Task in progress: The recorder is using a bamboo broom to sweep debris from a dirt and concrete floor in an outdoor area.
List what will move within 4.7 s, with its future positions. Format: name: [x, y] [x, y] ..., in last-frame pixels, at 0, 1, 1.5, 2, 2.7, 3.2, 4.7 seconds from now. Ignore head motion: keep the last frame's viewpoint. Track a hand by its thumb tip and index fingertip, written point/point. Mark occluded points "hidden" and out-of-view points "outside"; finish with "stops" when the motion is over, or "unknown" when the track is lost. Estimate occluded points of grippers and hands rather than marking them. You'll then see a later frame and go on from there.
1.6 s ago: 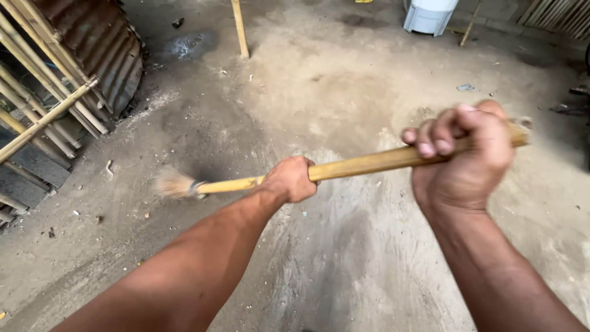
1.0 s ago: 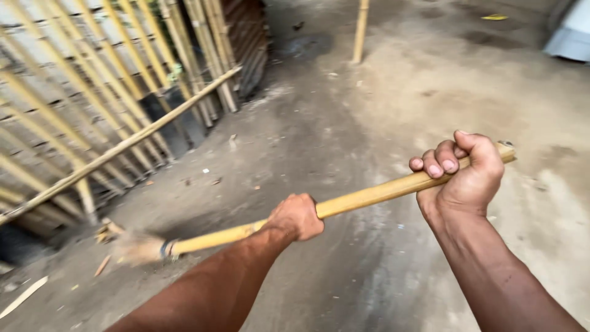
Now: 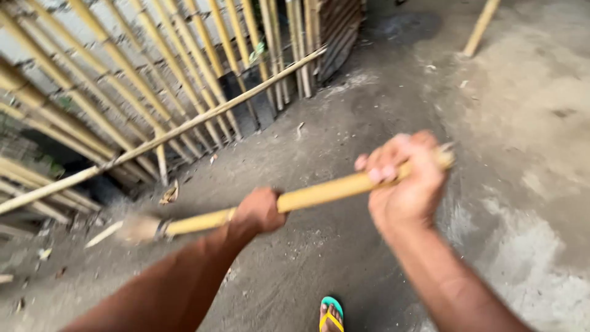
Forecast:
bamboo broom: [293, 200] [89, 241] [28, 321] outside outside outside outside
left hand: [284, 209]/[286, 203] [133, 237]/[146, 228] [86, 304]/[99, 295] outside/[148, 327] outside outside outside
right hand: [401, 145]/[412, 155] [72, 199]/[87, 221] outside/[2, 320] outside unknown

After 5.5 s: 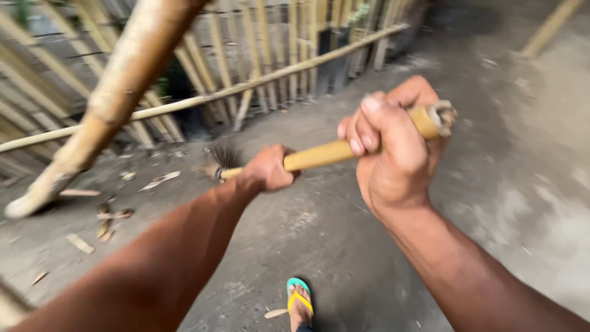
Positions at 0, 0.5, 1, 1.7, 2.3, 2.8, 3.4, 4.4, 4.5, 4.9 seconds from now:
bamboo broom: [302, 160] [221, 109] [163, 162] [104, 220] [184, 289] outside outside hidden hidden hidden
left hand: [299, 171]/[300, 167] [224, 132]/[227, 130] [169, 182]/[176, 179] [126, 234]/[140, 228] [202, 275]/[208, 267] outside outside unknown
right hand: [380, 101]/[394, 114] [262, 23]/[274, 32] [223, 60]/[236, 77] [158, 127]/[167, 142] [291, 178]/[310, 214] outside unknown

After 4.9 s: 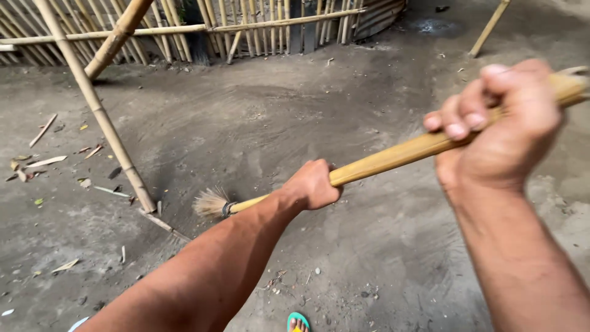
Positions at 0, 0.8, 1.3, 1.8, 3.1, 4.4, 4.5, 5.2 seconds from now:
bamboo broom: [345, 174] outside outside [261, 209] [131, 68] [5, 22] [8, 33] [36, 65]
left hand: [334, 188]/[334, 186] outside/[327, 324] outside [266, 219]/[268, 219] [155, 100]/[155, 103] [57, 61]/[61, 64] [57, 68]/[60, 70] [63, 94]/[67, 100]
right hand: [503, 68]/[506, 91] outside outside [342, 122]/[352, 131] outside outside outside outside

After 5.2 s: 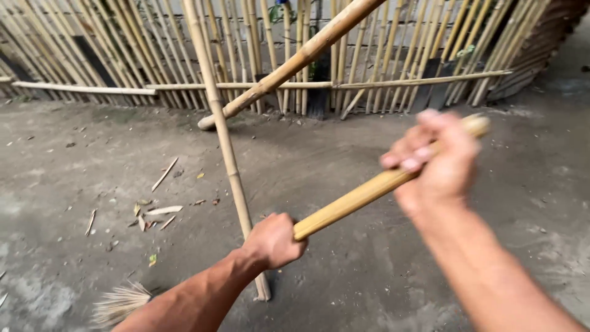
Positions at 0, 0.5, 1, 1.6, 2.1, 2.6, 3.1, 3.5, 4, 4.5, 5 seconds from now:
bamboo broom: [308, 227] [228, 200] [134, 201] [138, 141] [175, 87] [112, 99] [126, 76] [126, 56] [108, 68] [62, 46] [50, 65]
left hand: [297, 242]/[292, 243] [248, 212]/[254, 207] [164, 216]/[168, 217] [153, 164]/[153, 171] [202, 116]/[207, 118] [137, 120]/[131, 130] [152, 101]/[157, 104] [145, 82]/[146, 87] [136, 95]/[139, 98] [94, 69]/[101, 69] [77, 91]/[83, 91]
right hand: [424, 115]/[438, 140] [247, 146]/[257, 163] [162, 107]/[170, 132] [169, 75]/[174, 87] [160, 12]/[166, 21] [145, 20]/[139, 27] [119, 12]/[122, 16] outside/[139, 6] [94, 10]/[100, 15] outside [44, 14]/[46, 18]

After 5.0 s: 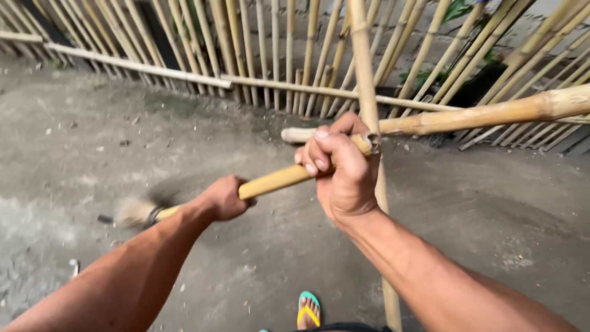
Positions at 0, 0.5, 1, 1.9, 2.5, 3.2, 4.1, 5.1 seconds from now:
bamboo broom: [256, 187] [323, 119] [157, 121] [206, 32] [202, 74] outside [160, 52] [236, 182]
left hand: [259, 197]/[261, 191] [322, 140]/[321, 134] [176, 144]/[180, 141] [214, 64]/[215, 69] [223, 104]/[231, 113] outside outside [228, 65]/[229, 80]
right hand: [333, 133]/[341, 145] [389, 63]/[401, 76] [199, 41]/[210, 53] outside outside outside [216, 108]/[217, 130] [260, 226]/[265, 235]

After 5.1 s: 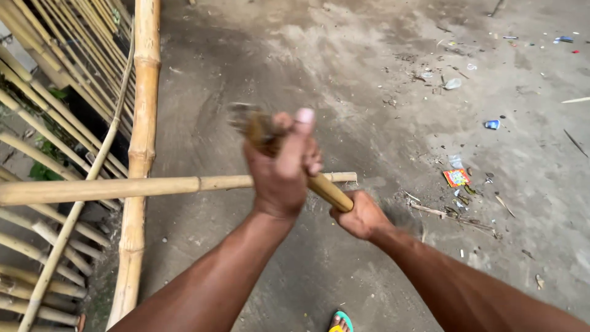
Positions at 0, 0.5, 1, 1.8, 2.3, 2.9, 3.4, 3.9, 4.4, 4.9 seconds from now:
bamboo broom: [336, 197] [340, 126] [320, 128] [379, 110] [363, 60] [360, 32] [381, 29] outside [402, 12] outside
left hand: [309, 115]/[295, 147] [273, 36]/[274, 73] [275, 55]/[275, 78] [369, 52]/[362, 74] [352, 3]/[349, 28] outside outside outside outside outside
right hand: [335, 213]/[337, 211] [340, 145]/[336, 143] [331, 155]/[334, 157] [381, 138]/[379, 135] [359, 88]/[355, 86] [366, 66]/[370, 69] [377, 63]/[379, 64] [403, 30]/[403, 33] [401, 42]/[399, 46] [361, 6]/[359, 8]

